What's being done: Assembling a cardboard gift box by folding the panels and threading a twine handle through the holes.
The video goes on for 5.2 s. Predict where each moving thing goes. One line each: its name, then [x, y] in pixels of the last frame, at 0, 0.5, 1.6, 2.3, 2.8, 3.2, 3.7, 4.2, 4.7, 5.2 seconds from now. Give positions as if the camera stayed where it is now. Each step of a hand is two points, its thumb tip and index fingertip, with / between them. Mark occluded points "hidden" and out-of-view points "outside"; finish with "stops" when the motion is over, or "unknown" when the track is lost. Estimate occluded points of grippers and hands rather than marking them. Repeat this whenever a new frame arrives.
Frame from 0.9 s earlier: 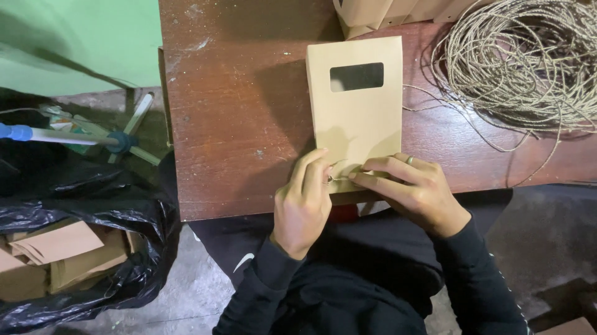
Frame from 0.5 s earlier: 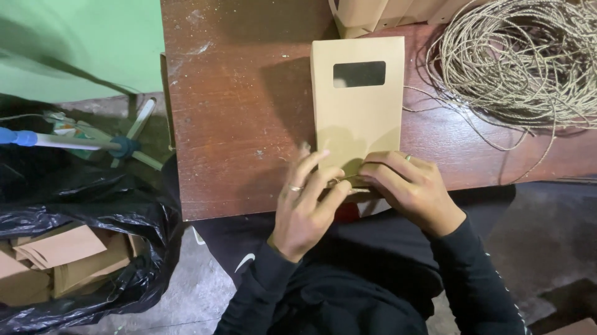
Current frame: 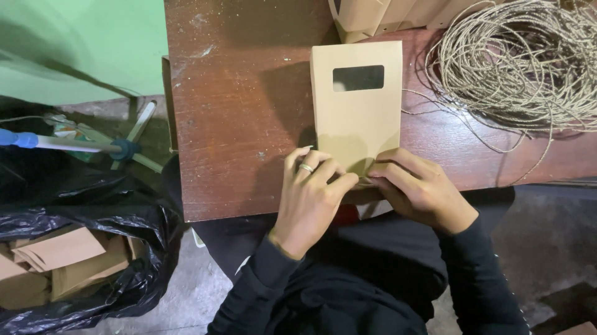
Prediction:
short twine handle: [364, 179] [363, 178] [365, 176] [364, 177] [365, 177] [372, 174] [370, 165] [364, 165] [354, 165] [358, 165]
left hand: [349, 178]/[351, 181] [356, 182]/[351, 182] [359, 177]/[352, 175] [354, 170]/[346, 178] [355, 173]/[348, 178] [350, 173]/[348, 181] [348, 171]/[347, 181] [347, 171]/[346, 182] [342, 170]/[333, 167] [347, 171]/[351, 168]
right hand: [372, 172]/[372, 174] [371, 181]/[369, 181] [367, 181]/[368, 183] [370, 179]/[370, 183] [370, 179]/[370, 184] [380, 179]/[380, 181] [385, 169]/[375, 167] [381, 171]/[373, 173] [376, 163]/[371, 165] [378, 165]/[372, 168]

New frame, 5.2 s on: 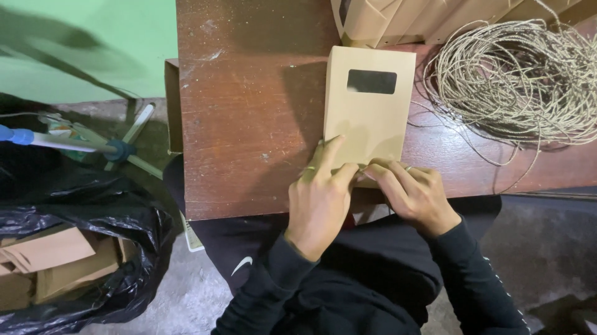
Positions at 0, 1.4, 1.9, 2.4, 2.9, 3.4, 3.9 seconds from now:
kraft cardboard gift box with window: [368, 116] [369, 119] [356, 151] [355, 187] [383, 230] [239, 168] [107, 243]
short twine handle: [360, 169] [340, 174] [336, 212] [388, 235] [421, 260] [249, 150] hidden
left hand: [349, 175]/[353, 172] [325, 160]/[321, 172] [323, 182]/[310, 156] [376, 269]/[381, 254] [324, 246]/[325, 205] [202, 220]/[162, 191] [121, 259]/[129, 251]
right hand: [379, 169]/[373, 172] [360, 181]/[363, 178] [378, 213]/[370, 203] [407, 233]/[404, 216] [488, 250]/[464, 217] [388, 186]/[386, 142] [336, 188]/[328, 182]

